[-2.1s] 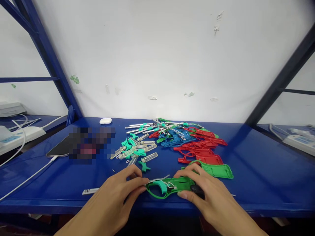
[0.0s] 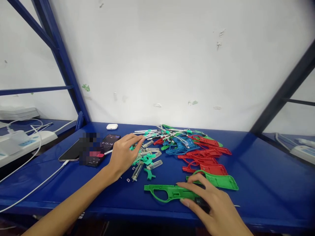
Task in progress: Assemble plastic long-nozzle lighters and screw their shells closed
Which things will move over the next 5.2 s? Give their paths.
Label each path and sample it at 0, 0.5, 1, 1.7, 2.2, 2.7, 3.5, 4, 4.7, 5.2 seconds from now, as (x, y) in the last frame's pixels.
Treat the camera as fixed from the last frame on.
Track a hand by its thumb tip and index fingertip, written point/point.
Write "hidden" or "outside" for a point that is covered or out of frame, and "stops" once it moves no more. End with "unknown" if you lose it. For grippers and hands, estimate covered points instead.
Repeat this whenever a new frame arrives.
green lighter shell half: (178, 193) (203, 182) (206, 178) (205, 177) (205, 177) (205, 177) (205, 177) (205, 177) (204, 178) (183, 184)
green lighter shell half: (216, 181) (213, 169) stops
metal lighter nozzle with wires: (129, 144) (189, 150) stops
small screwdriver with purple handle: (204, 204) (234, 198) (240, 197) (241, 165) (241, 167) (240, 167) (242, 170) stops
left hand: (145, 140)/(145, 138) (191, 148)/(195, 140) (128, 178)/(137, 175) (126, 178)/(131, 174) (128, 176)/(131, 164) (127, 175)/(128, 159) (137, 185)/(131, 157) (132, 180)/(130, 159) (132, 181)/(133, 162) (132, 181)/(134, 163)
right hand: (184, 197)/(176, 187) (216, 187)/(208, 180) (223, 186)/(218, 175) (247, 173)/(242, 170) (245, 174)/(238, 170) (239, 170)/(236, 165) (245, 173)/(239, 153) (233, 180)/(233, 176) (222, 193)/(217, 189) (205, 157)/(200, 156)

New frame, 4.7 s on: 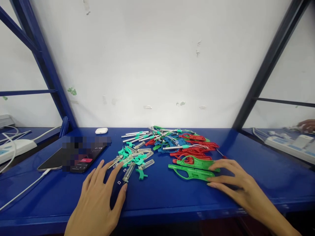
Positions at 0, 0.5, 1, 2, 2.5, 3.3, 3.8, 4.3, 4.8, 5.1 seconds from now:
green lighter shell half: (195, 173) (175, 181) (175, 181) (175, 181) (174, 181) (179, 191) (178, 190) (178, 194) stops
metal lighter nozzle with wires: (181, 147) (181, 147) (181, 144) (153, 164) (126, 184) (136, 197) (135, 200) (137, 199) stops
left hand: (122, 184)/(124, 164) (123, 183)/(124, 164) (122, 184)/(124, 166) (141, 194)/(153, 176) (126, 190)/(130, 175) (138, 200)/(141, 191) (137, 203)/(145, 195) (139, 196)/(149, 193) (129, 202)/(152, 190) (131, 201)/(153, 189)
right hand: (211, 184)/(206, 182) (193, 152)/(189, 151) (184, 143)/(184, 143) (153, 188)/(149, 180) (172, 179)/(172, 158) (176, 196)/(176, 187) (177, 196)/(173, 191) (177, 199)/(173, 190) (178, 198)/(174, 191) (177, 199)/(173, 189)

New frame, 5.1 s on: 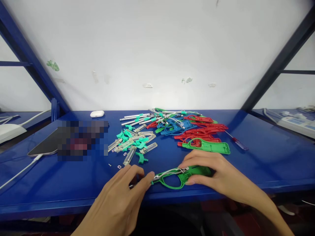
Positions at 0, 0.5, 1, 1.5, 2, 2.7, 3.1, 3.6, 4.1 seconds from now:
left hand: (132, 185)/(156, 173) (139, 182)/(157, 176) (144, 182)/(160, 170) (143, 181)/(160, 172) (144, 179)/(161, 170) (143, 180)/(159, 171) (140, 182)/(160, 171) (139, 168)/(151, 156) (141, 160)/(145, 156)
right hand: (183, 183)/(178, 172) (184, 183)/(178, 171) (183, 184)/(177, 171) (185, 169)/(189, 169) (187, 167)/(187, 170) (185, 173)/(191, 175) (186, 173)/(190, 175) (183, 177)/(189, 177) (183, 175)/(188, 175)

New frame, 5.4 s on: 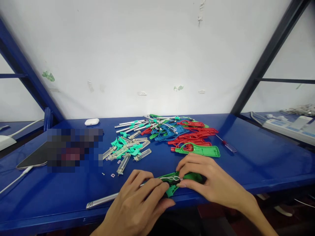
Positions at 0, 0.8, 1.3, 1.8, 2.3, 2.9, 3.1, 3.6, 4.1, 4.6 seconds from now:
teal lighter trigger: (171, 190) (167, 184) (169, 186) (168, 188) (168, 187) (166, 182) (166, 181) stops
left hand: (171, 198)/(170, 188) (166, 188)/(169, 181) (169, 191)/(171, 184) (159, 189)/(171, 187) (160, 188)/(170, 182) (151, 179)/(168, 171) (152, 178)/(167, 171) (149, 177)/(167, 172) (148, 177)/(169, 174) (149, 178)/(169, 175)
right hand: (177, 182)/(182, 183) (178, 182)/(181, 185) (176, 186)/(178, 186) (176, 188)/(178, 187) (175, 185)/(178, 185) (175, 182)/(178, 180) stops

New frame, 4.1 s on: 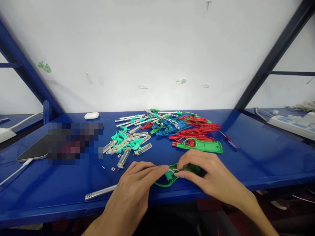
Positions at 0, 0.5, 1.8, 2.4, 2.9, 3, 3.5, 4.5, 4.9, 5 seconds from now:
green lighter shell half: (177, 171) (178, 171) (177, 177) (176, 178) (176, 180) (177, 180) (177, 178) stops
metal lighter nozzle with wires: (130, 184) (130, 183) (130, 184) (130, 184) (130, 184) (130, 185) (130, 184) (133, 175) stops
teal lighter trigger: (168, 175) (169, 175) (166, 174) (167, 175) (167, 179) (167, 179) (168, 181) (167, 176) stops
left hand: (149, 172)/(170, 169) (150, 173)/(170, 170) (162, 175)/(166, 169) (161, 176)/(166, 169) (154, 175)/(168, 173) (153, 176)/(169, 175) (151, 182)/(174, 178) (159, 184)/(174, 177) (161, 183)/(173, 178) (161, 182)/(173, 177)
right hand: (176, 173)/(179, 172) (176, 173)/(180, 173) (175, 170)/(178, 171) (175, 171)/(178, 172) (178, 181)/(181, 179) (178, 182)/(181, 181) (177, 184)/(181, 184) (179, 182)/(184, 188) stops

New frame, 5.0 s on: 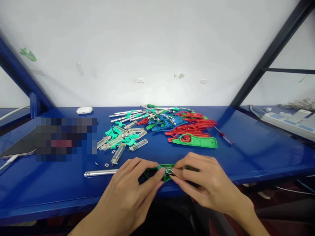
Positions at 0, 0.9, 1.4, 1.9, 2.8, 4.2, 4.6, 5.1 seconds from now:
metal lighter nozzle with wires: (127, 171) (127, 170) (128, 169) (129, 168) (127, 172) (123, 178) (124, 177) (122, 180)
left hand: (156, 178)/(167, 173) (155, 169)/(168, 171) (152, 167)/(164, 173) (156, 169)/(166, 175) (154, 174)/(163, 158) (140, 176)/(153, 170) (144, 180)/(152, 172) (148, 183)/(152, 174)
right hand: (174, 176)/(180, 185) (175, 178)/(172, 178) (175, 178)/(174, 179) (175, 177)/(174, 179) (175, 172)/(173, 171) stops

